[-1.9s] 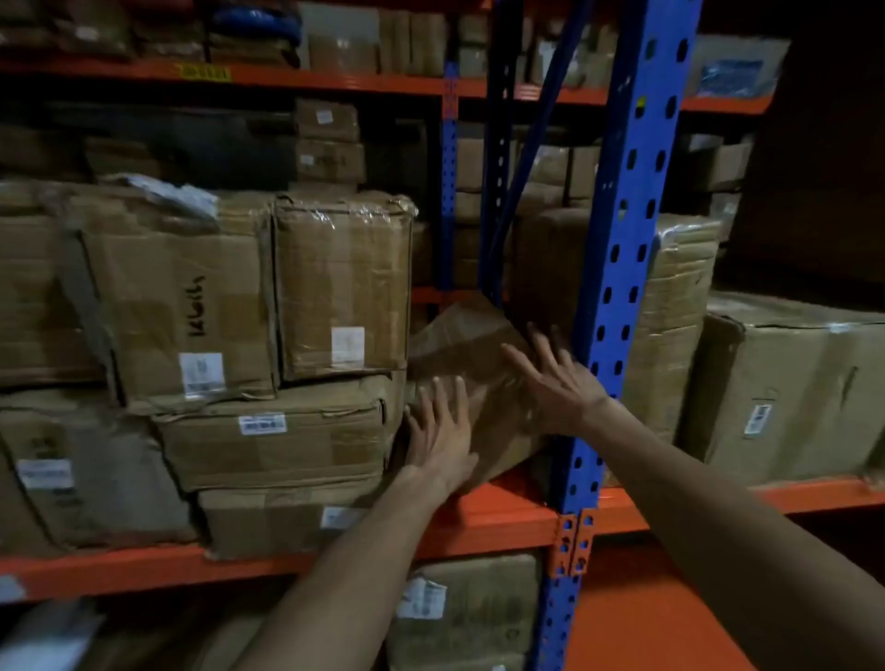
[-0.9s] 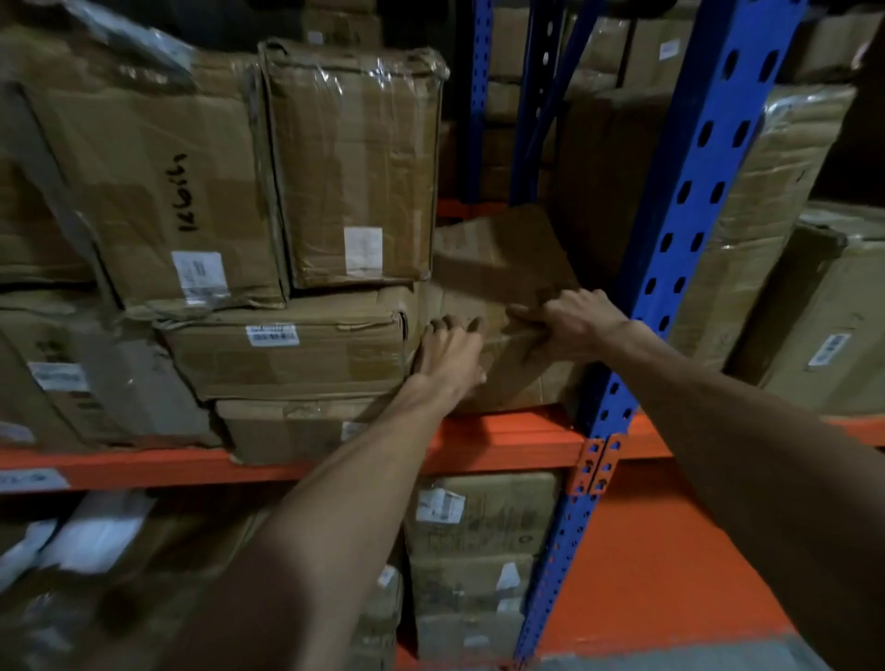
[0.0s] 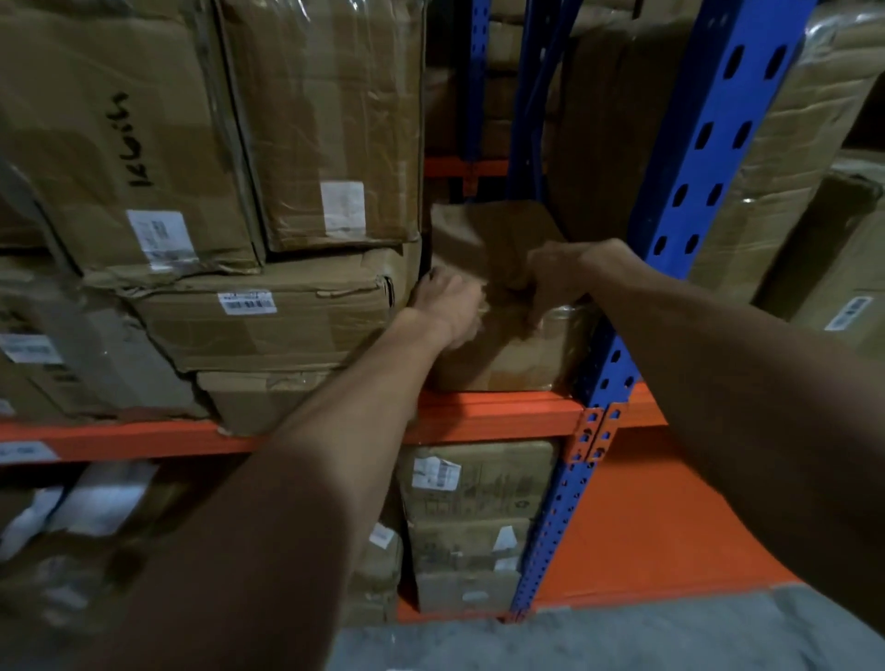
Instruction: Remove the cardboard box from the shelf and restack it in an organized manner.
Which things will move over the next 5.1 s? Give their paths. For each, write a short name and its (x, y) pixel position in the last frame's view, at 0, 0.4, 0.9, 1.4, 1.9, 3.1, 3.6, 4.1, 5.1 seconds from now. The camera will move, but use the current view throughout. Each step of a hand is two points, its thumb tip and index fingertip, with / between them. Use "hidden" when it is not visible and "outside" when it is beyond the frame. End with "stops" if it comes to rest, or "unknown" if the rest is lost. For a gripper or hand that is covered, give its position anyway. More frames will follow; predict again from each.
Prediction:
plain brown cardboard box: (503, 297) (506, 303) (493, 347) stops
glossy taped box with white label: (329, 118) (329, 118) (329, 118) (337, 105) (412, 100) (497, 239) stops
cardboard box marked 'lebih': (124, 138) (124, 138) (124, 138) (124, 138) (124, 138) (124, 138) (308, 86) (498, 31) (457, 3)
left hand: (472, 320)/(470, 301) (481, 315)/(474, 302) (446, 249)/(456, 216) (376, 228)/(264, 118) (416, 117)/(339, 74) (219, 206)/outside unknown
right hand: (527, 343)/(536, 304) (524, 328)/(514, 302) (489, 209)/(485, 121) (276, 2)/outside (494, 2)/(536, 20) (187, 89)/outside unknown

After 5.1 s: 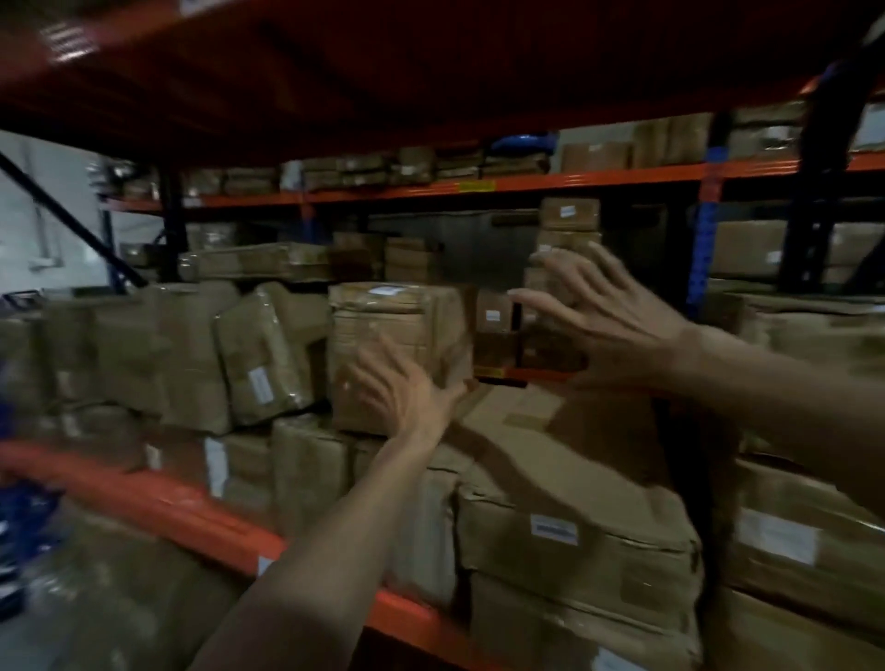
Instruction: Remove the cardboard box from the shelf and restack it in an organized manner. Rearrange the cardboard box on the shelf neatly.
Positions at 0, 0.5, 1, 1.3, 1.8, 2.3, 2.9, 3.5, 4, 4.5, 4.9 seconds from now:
creased cardboard box: (394, 353) (379, 359) (518, 353) (611, 424) (619, 433) (620, 447) stops
flat thin cardboard box: (256, 263) (256, 263) (256, 263) (256, 263) (256, 263) (256, 263) (244, 263) (290, 246) (550, 277) (624, 346) (627, 348)
left hand: (476, 382)/(372, 330) (436, 409)/(332, 373) (505, 416)/(477, 299) (574, 505)/(606, 376) (572, 517)/(600, 382) (480, 371)/(456, 295) (314, 264)/(289, 240) (253, 245)/(251, 234) (491, 272)/(485, 255) (571, 350)/(536, 307) (566, 354)/(531, 317)
right hand: (556, 387)/(515, 282) (439, 352)/(329, 333) (558, 403)/(518, 284) (653, 537)/(666, 390) (647, 544)/(661, 392) (521, 397)/(556, 337) (331, 274)/(362, 265) (325, 244)/(349, 234) (597, 275)/(642, 259) (675, 360)/(717, 326) (673, 370)/(726, 323)

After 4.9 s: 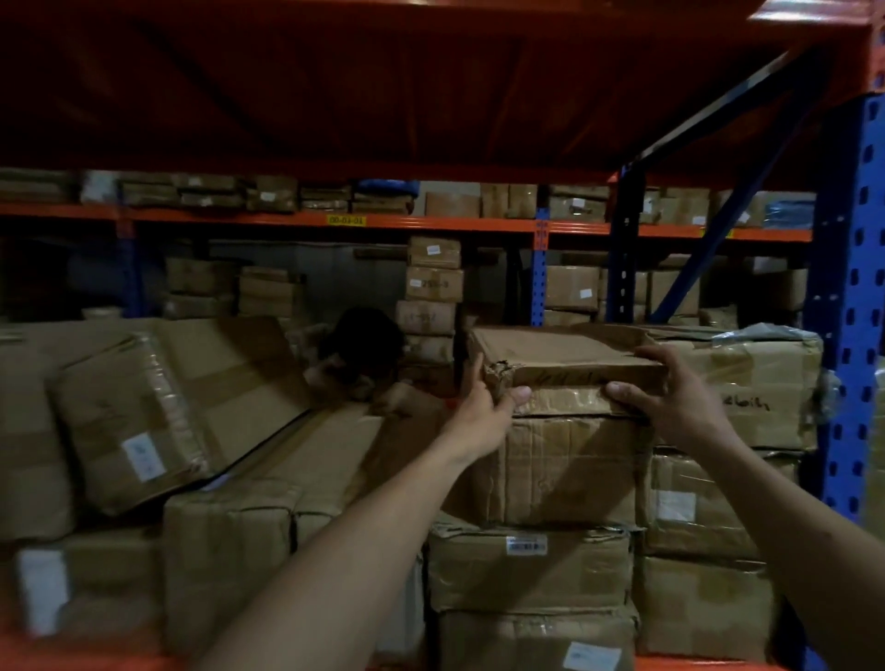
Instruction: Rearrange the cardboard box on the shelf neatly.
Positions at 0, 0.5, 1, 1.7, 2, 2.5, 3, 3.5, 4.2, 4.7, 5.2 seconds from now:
flat thin cardboard box: (567, 374) (533, 370) (533, 370) (533, 370) (533, 370) (533, 370) (533, 370) (533, 370) (533, 370) (533, 370) hidden
cardboard box marked 'SHR': (159, 412) (159, 412) (160, 419) (284, 392) (397, 437) (423, 438) (427, 428) stops
large pale cardboard box: (35, 429) (35, 429) (35, 429) (35, 429) (35, 429) (35, 429) (35, 429) outside (96, 409) (31, 450) (77, 450)
left hand: (529, 383)/(481, 352) (327, 377)/(266, 313) (128, 478)/(71, 440) (198, 402)/(201, 370) (322, 417)/(332, 372) (355, 426)/(351, 371) (134, 431)/outside (63, 465)/outside (40, 432)/(2, 415) outside (20, 445)/outside
right hand: (609, 389)/(634, 350) (455, 371)/(473, 304) (118, 404)/(99, 316) (251, 372)/(298, 346) (374, 454)/(424, 458) (468, 464)/(472, 478) (195, 418)/(196, 356) outside (102, 367)/(181, 355) (50, 453)/(138, 455) (91, 402)/(141, 408)

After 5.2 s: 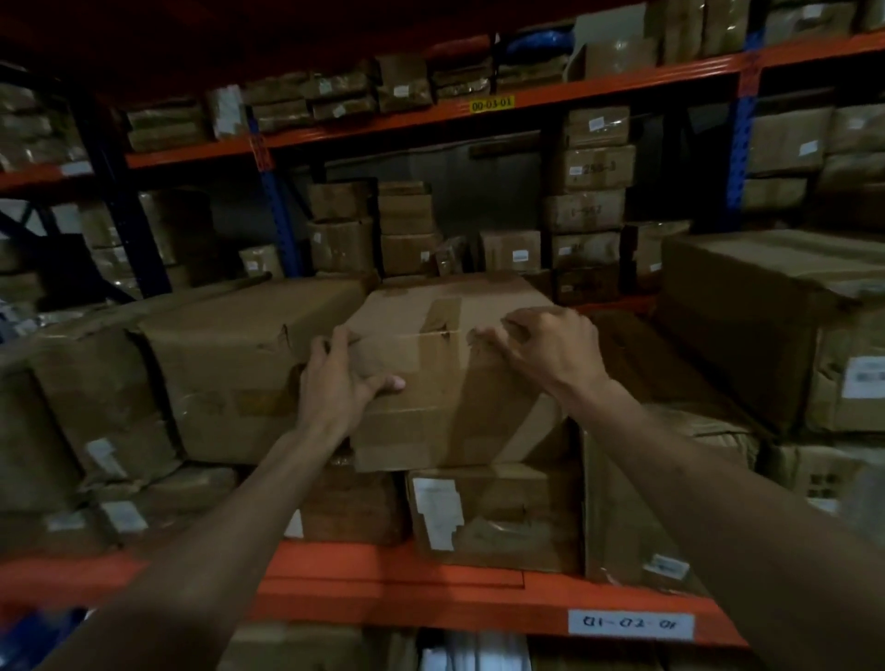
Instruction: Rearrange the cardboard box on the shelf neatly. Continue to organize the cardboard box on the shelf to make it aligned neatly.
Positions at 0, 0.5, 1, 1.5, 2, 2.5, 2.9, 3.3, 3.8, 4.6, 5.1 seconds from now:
large pale cardboard box: (456, 380) (453, 381) (472, 378) (500, 373) stops
cardboard box with crumpled taped top: (235, 376) (235, 376) (235, 376) (224, 381) (251, 377) (242, 359) (274, 384) (293, 388) (312, 376) (344, 363) (344, 363)
narrow cardboard box with white label: (104, 401) (104, 401) (104, 401) (104, 401) (104, 401) (104, 401) (104, 401) (104, 401) (104, 401) (136, 391) (174, 394)
left hand: (409, 378)/(359, 340) (393, 374)/(405, 321) (366, 387)/(316, 301) (283, 436)/(163, 395) (245, 417)/(177, 391) (197, 396)/(155, 309) (217, 414)/(206, 309) (227, 425)/(220, 330) (250, 394)/(236, 311) (152, 421)/(24, 385) (142, 441)/(90, 368)
right hand: (482, 325)/(508, 329) (465, 329)/(502, 353) (441, 333)/(481, 342) (279, 358)/(163, 361) (222, 380)/(179, 301) (213, 355)/(190, 244) (261, 389)/(267, 302) (270, 409)/(273, 349) (294, 389)/(306, 337) (96, 394)/(30, 325) (120, 424)/(118, 338)

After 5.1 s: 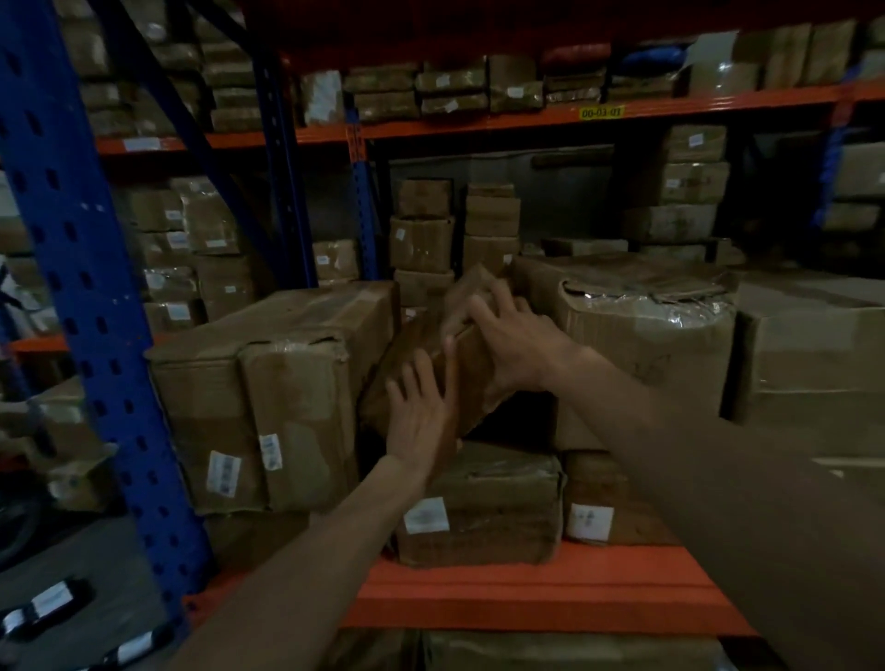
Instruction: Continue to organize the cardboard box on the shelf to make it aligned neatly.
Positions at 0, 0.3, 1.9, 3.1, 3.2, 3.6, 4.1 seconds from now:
narrow cardboard box with white label: (436, 380) (448, 401) (444, 431) stops
taped cardboard box with small barcode: (304, 415) (304, 415) (384, 234) (448, 327) stops
slim cardboard box with barcode label: (210, 429) (210, 429) (210, 429) (223, 415) (228, 403) (284, 377) (278, 392)
left hand: (457, 429)/(438, 341) (446, 449)/(478, 382) (405, 308)/(379, 197) (267, 404)/(153, 363) (256, 399)/(152, 363) (313, 452)/(244, 377) (309, 453)/(262, 362)
right hand: (483, 406)/(468, 308) (486, 445)/(502, 376) (464, 253)/(408, 143) (206, 359)/(147, 324) (192, 369)/(145, 341) (288, 372)/(253, 323) (315, 397)/(296, 337)

